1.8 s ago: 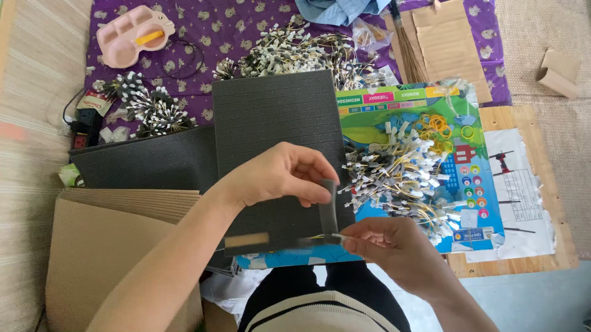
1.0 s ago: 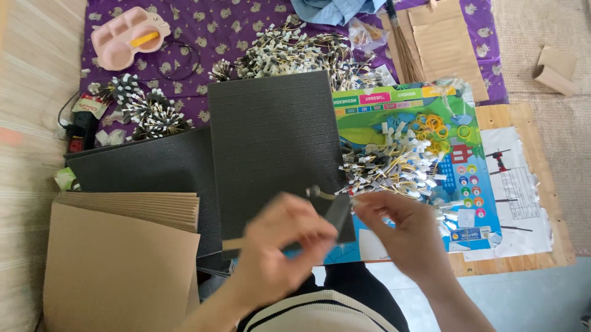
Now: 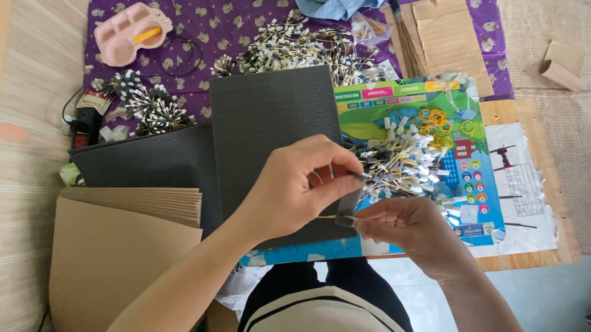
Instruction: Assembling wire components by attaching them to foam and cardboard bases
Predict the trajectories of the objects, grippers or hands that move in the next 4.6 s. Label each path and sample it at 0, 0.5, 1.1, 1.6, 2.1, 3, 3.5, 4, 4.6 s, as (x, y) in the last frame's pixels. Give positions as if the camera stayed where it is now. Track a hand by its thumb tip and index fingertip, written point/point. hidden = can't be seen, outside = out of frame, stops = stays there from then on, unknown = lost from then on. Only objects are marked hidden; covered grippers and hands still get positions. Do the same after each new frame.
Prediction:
yellow wire with white connectors: (327, 218) (359, 204) (316, 191) (318, 217) (348, 210) (300, 266) (310, 255) (343, 260) (400, 220)
gray foam strip: (350, 200) (354, 212) (351, 206) (334, 211) (346, 203) (340, 224) (341, 228) hidden hidden
left hand: (360, 183)/(360, 177) (355, 233)/(360, 232) (333, 207)/(343, 199) (323, 192)/(331, 185) (344, 205)/(348, 183) (344, 240)/(350, 215) (337, 220)/(343, 203) (327, 250)/(351, 238) (348, 261)/(350, 239)
right hand: (359, 225)/(353, 219) (366, 210)/(360, 208) (371, 215)/(364, 216) (352, 233)/(344, 220) (363, 219)/(351, 217) (358, 214)/(353, 241) (358, 218)/(355, 245) (353, 221)/(352, 249) (386, 196)/(370, 209)

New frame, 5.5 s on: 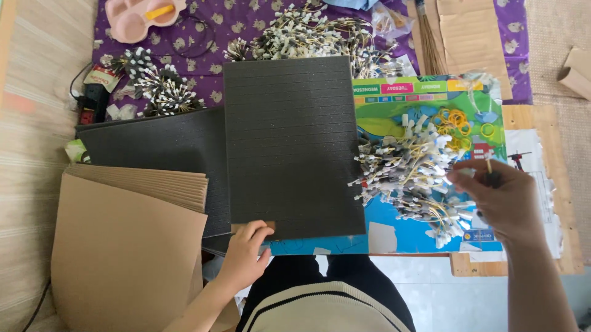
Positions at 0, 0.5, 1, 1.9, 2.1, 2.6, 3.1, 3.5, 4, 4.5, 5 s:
yellow wire with white connectors: (490, 172) (506, 169) (442, 190) (340, 223) (351, 229) (355, 224) (362, 231) (367, 242) (370, 249) (367, 236) (385, 221)
yellow wire with white connectors: hidden (474, 166) (343, 178) (279, 189) (280, 194) (291, 190) (281, 220) (289, 253) (288, 253) (298, 249) (306, 205)
gray foam strip: hidden hidden (221, 240) (277, 237) (295, 239) (297, 239) (314, 226) (320, 264) (317, 256) (313, 218) (338, 226)
left hand: (267, 249)/(273, 233) (263, 248)/(274, 236) (218, 243)/(209, 251) (288, 219)/(281, 188) (310, 214)/(296, 186) (313, 200)/(282, 200) (306, 229)/(317, 217) (301, 200)/(312, 196) (315, 225)/(319, 237) (306, 185)/(307, 176) (350, 273)/(358, 257)
right hand: (452, 177)/(454, 168) (470, 174)/(470, 162) (402, 180)/(390, 170) (315, 203)/(309, 200) (327, 211)/(321, 206) (318, 221)/(317, 217) (335, 221)/(333, 217) (327, 249)/(327, 248) (329, 255)/(328, 252) (332, 244)/(334, 249) (351, 213)/(353, 217)

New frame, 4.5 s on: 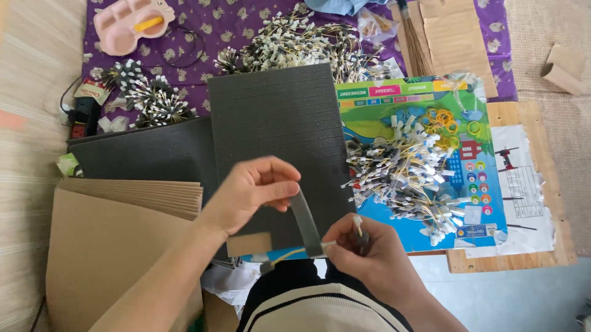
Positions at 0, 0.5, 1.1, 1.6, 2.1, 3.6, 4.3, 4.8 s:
yellow wire with white connectors: (359, 237) (376, 221) (384, 228) (398, 223) (385, 244) (363, 232) hidden hidden
yellow wire with white connectors: (292, 253) (298, 209) (285, 211) (303, 199) (291, 236) (347, 257) hidden hidden
gray foam strip: (306, 221) (330, 228) (324, 208) (341, 206) (325, 227) (339, 281) hidden hidden
left hand: (297, 189)/(298, 180) (341, 273)/(348, 257) (327, 237)/(335, 225) (275, 248)/(280, 256) (323, 209)/(324, 215) (353, 251)/(334, 269) (266, 262)/(267, 241) (275, 250)/(261, 228)
right hand: (326, 246)/(328, 251) (342, 215)/(344, 218) (341, 229)/(346, 222) (360, 218)/(361, 210) (343, 243)/(343, 237) (333, 223)/(330, 234) (406, 185)/(412, 181) (366, 205)/(366, 205)

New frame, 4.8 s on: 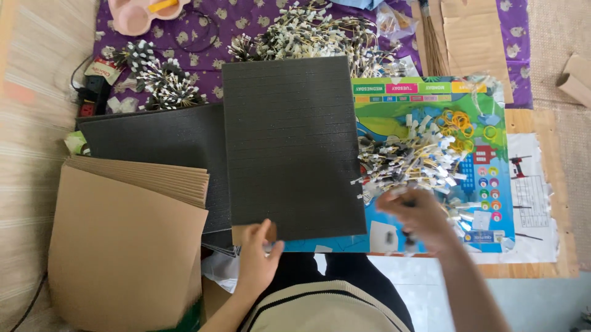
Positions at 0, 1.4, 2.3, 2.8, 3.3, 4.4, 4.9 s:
yellow wire with white connectors: hidden (349, 232) (339, 196) (351, 206) (361, 219) (371, 234) (377, 241)
yellow wire with white connectors: (392, 221) (332, 229) (304, 190) (294, 189) (281, 175) (273, 188) (284, 213)
gray foam strip: hidden hidden (321, 232) (303, 217) (296, 183) (313, 219) (319, 222)
left hand: (281, 243)/(268, 221) (270, 221)/(268, 215) (346, 253)/(329, 224) (303, 207)/(312, 208) (298, 193)/(307, 194) (324, 198)/(321, 214) (310, 196)/(317, 182)
right hand: (378, 204)/(378, 205) (319, 215)/(323, 214) (313, 182)/(321, 185) (327, 194)/(331, 195) (335, 199)/(331, 201) (327, 218)/(327, 214) (342, 231)/(340, 233)

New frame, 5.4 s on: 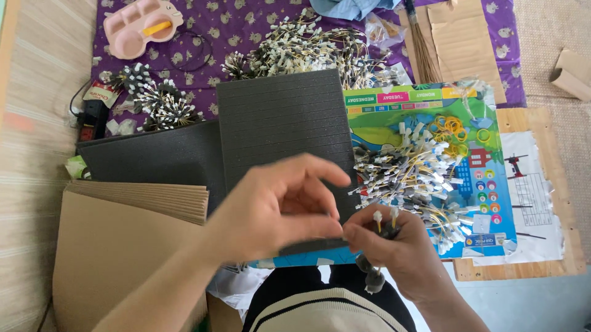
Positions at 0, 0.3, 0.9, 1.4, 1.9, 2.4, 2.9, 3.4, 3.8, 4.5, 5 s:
yellow wire with white connectors: (379, 247) (384, 238) (390, 243) (388, 250) (389, 242) (385, 245) (369, 248) hidden hidden hidden (478, 187)
yellow wire with white connectors: (301, 204) (310, 190) (299, 190) (286, 207) (296, 218) (276, 246) (345, 245) hidden hidden hidden hidden
gray foam strip: (334, 228) (344, 223) (342, 215) (333, 219) (341, 229) (336, 240) hidden hidden hidden hidden hidden
left hand: (338, 233)/(344, 186) (359, 262)/(363, 247) (343, 250)/(343, 225) (325, 228)/(327, 195) (342, 261)/(334, 197) (338, 256)/(339, 221) (355, 272)/(332, 288) (287, 222)/(286, 205) (268, 229)/(268, 208) stops
right hand: (347, 228)/(349, 235) (365, 210)/(362, 214) (357, 231)/(358, 225) (342, 241)/(345, 239) (360, 223)/(358, 227) (357, 221)/(351, 232) (339, 242)/(328, 215) (425, 186)/(425, 180) (436, 153)/(430, 142) (431, 158)/(432, 151) (449, 155)/(449, 165)

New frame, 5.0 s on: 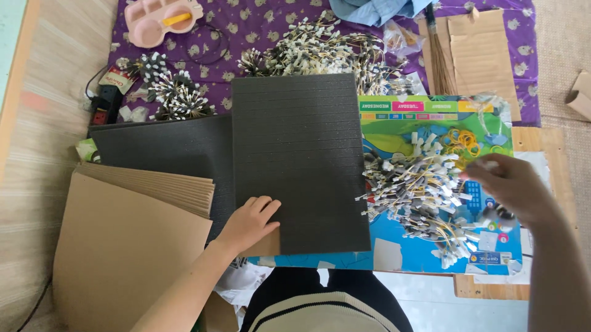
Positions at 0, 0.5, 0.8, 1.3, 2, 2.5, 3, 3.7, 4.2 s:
yellow wire with white connectors: (493, 203) (359, 248) (340, 245) (355, 255) (370, 254) (373, 255) (376, 267) (388, 260) (395, 261)
yellow wire with white connectors: hidden (326, 199) (319, 185) (331, 183) (320, 194) (306, 211) (290, 245) (316, 208) (303, 224)
gray foam strip: hidden (229, 213) (210, 216) (294, 231) (342, 228) (327, 234) (321, 235) (350, 242) (345, 229)
left hand: (275, 224)/(278, 205) (215, 207)/(203, 194) (200, 203)/(196, 204) (310, 235)/(317, 231) (345, 234)/(337, 241) (338, 236)/(337, 231) (314, 207)/(319, 184) (350, 285)/(359, 272) (344, 271)/(350, 223)
right hand: (466, 168)/(464, 177) (337, 216)/(336, 215) (326, 211)/(323, 212) (347, 219)/(344, 218) (351, 236)/(357, 230) (345, 242)/(344, 241) (341, 267)/(341, 260) (368, 234)/(366, 241) (358, 259)/(362, 248)

